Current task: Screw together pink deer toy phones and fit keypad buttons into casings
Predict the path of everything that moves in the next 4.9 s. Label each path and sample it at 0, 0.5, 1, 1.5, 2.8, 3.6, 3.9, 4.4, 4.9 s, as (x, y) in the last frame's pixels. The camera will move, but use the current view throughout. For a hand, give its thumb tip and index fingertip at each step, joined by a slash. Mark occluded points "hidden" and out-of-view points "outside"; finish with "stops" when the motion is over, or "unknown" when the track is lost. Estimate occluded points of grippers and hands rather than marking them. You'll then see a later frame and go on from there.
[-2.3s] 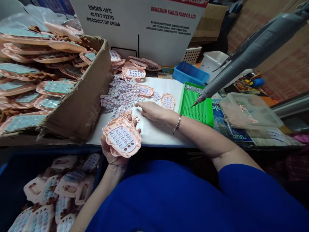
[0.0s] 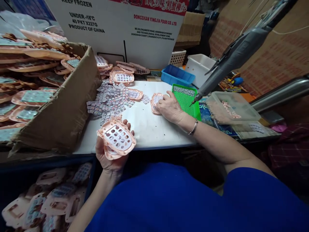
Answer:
pink toy phone casing: (117, 137) (106, 139) (100, 144) (109, 139) (126, 136) (125, 141) (124, 143) (115, 145) (106, 144)
white keypad button sheet: hidden hidden hidden hidden (126, 136) (123, 139) (122, 141) (113, 144) (106, 143)
left hand: (98, 136)/(112, 118) (80, 138)/(96, 121) (73, 146)/(94, 125) (87, 140)/(101, 119) (108, 132)/(114, 118) (111, 139)/(117, 124) (107, 144)/(115, 125) (96, 140)/(111, 127) (83, 141)/(101, 126)
right hand: (157, 105)/(158, 111) (131, 101)/(132, 105) (126, 98)/(119, 93) (127, 85)/(126, 86) (125, 121)/(119, 121) (130, 147)/(125, 144) (130, 147)/(122, 145) (124, 176)/(114, 148) (115, 117)/(114, 119)

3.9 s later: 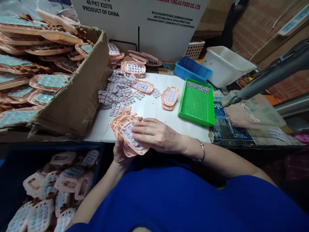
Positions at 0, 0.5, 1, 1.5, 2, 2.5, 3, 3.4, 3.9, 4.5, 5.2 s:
pink toy phone casing: (134, 135) (123, 136) (114, 135) (117, 135) (121, 134) (128, 126) (131, 127) (134, 127) (157, 95) (178, 88) (177, 91)
white keypad button sheet: (132, 134) (122, 135) (115, 133) (117, 133) (120, 132) (126, 125) (129, 126) (132, 127) (154, 96) hidden hidden
left hand: (118, 135)/(125, 116) (107, 130)/(121, 118) (95, 130)/(112, 116) (97, 128)/(114, 114) (99, 127)/(115, 112) (115, 123)/(124, 111) (117, 122)/(126, 111) (119, 122)/(126, 110) (116, 119)/(128, 111) (110, 124)/(125, 112) (110, 125)/(123, 109)
right hand: (140, 141)/(132, 138) (132, 168)/(123, 139) (124, 109)/(123, 110) (147, 105)/(143, 108) (142, 111)/(140, 116) (135, 134)/(136, 133) (141, 149)/(136, 138) (140, 147)/(137, 138) (159, 110)/(155, 108) (157, 93)/(156, 96) (160, 94)/(159, 97)

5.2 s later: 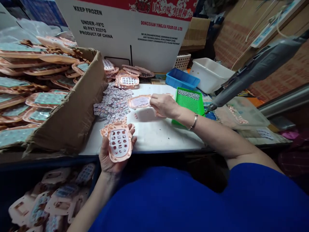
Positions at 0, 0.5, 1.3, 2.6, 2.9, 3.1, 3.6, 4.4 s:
pink toy phone casing: (119, 143) (118, 148) (129, 146) (120, 144) (119, 143) (121, 142) (124, 144) (129, 144)
pink toy phone casing: (140, 102) (168, 101) stops
white keypad button sheet: (150, 103) (150, 103) (150, 103) (148, 101) (146, 102) (144, 109) (145, 112) (145, 112)
white keypad button sheet: hidden hidden (134, 144) (123, 145) (121, 143) (122, 141) (122, 142) (129, 138)
left hand: (105, 137)/(118, 120) (106, 144)/(116, 124) (111, 133)/(123, 121) (108, 140)/(119, 122) (109, 139)/(119, 123) (110, 137)/(119, 123) (113, 145)/(118, 122) (119, 140)/(126, 123)
right hand: (153, 103)/(152, 106) (160, 124)/(154, 124) (136, 129)/(133, 125) (150, 106)/(150, 104) (148, 103)/(147, 104) (146, 107)/(145, 107) (125, 154)/(124, 142) (133, 136)/(130, 136)

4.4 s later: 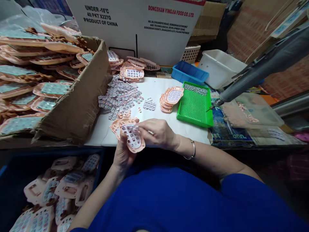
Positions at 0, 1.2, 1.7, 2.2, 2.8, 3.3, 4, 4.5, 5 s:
pink toy phone casing: (133, 137) (131, 138) (132, 137) (128, 136) (124, 136) (126, 134) (123, 135) (127, 136) (129, 135)
white keypad button sheet: (133, 131) (130, 136) (130, 134) (129, 139) (123, 134) (126, 133) (123, 134) (126, 135) (128, 134)
left hand: (124, 132)/(131, 116) (114, 137)/(126, 117) (123, 140)/(132, 120) unknown
right hand: (138, 129)/(135, 129) (136, 129)/(129, 127) (131, 147)/(131, 138) (131, 143)/(127, 136) (138, 111)/(139, 113) (133, 144)/(135, 145) (131, 159)/(128, 144) (135, 151)/(129, 146) (132, 162)/(129, 141)

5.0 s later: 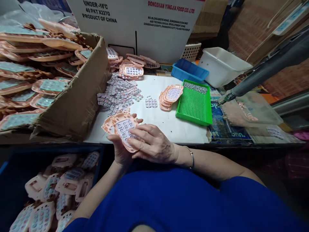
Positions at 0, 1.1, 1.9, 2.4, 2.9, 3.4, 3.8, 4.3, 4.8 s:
pink toy phone casing: (127, 132) (143, 115) (172, 91) (174, 90) stops
pink toy phone casing: hidden (126, 128) (126, 129) (105, 134) (116, 121) (119, 119) (118, 123) (131, 127) (138, 129)
white keypad button sheet: (151, 102) (151, 102) (151, 102) (151, 102) (151, 102) (151, 102) (147, 108) (151, 126) (145, 127)
white keypad button sheet: (127, 131) (143, 115) (163, 98) (173, 90) stops
left hand: (112, 131)/(136, 114) (111, 121)/(123, 108) (109, 122)/(127, 113) (81, 126)/(107, 117) (91, 114)/(119, 105) (99, 110)/(125, 105) (95, 112)/(121, 109) (117, 117)/(132, 112) (126, 118)/(139, 114)
right hand: (131, 158)/(128, 138) (160, 111)/(142, 101) (163, 99)/(168, 93) (148, 106)/(147, 105) (140, 89)/(142, 87) (150, 102)/(152, 100) (150, 105)/(148, 109) (154, 122)/(149, 125) (147, 129)/(146, 129)

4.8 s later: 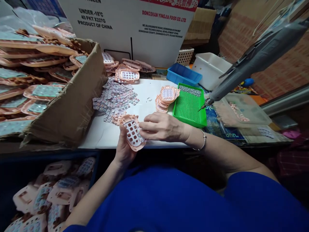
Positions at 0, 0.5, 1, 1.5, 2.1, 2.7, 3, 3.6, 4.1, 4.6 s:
pink toy phone casing: (133, 133) (131, 134) (132, 136) (126, 137) (102, 139) (120, 127) (119, 127) (123, 128) (146, 85) (157, 81)
white keypad button sheet: (141, 131) (131, 135) (131, 135) (124, 137) (101, 139) (120, 127) (120, 127) (123, 128) (146, 85) (158, 81)
left hand: (122, 122)/(134, 118) (111, 121)/(131, 114) (113, 124)/(134, 117) (102, 128)/(131, 119) (66, 130)/(103, 119) (95, 120)/(121, 115) (98, 123)/(120, 115) (100, 116)/(123, 113) (141, 113)/(139, 106) (149, 91)/(150, 93)
right hand: (143, 133)/(142, 133) (137, 139)/(133, 131) (137, 140)/(133, 138) (129, 146)/(124, 139) (128, 123)/(127, 123) (130, 128)/(126, 127) (128, 136)/(129, 136) (130, 140)/(129, 139) (146, 93)/(145, 94) (160, 93)/(154, 91)

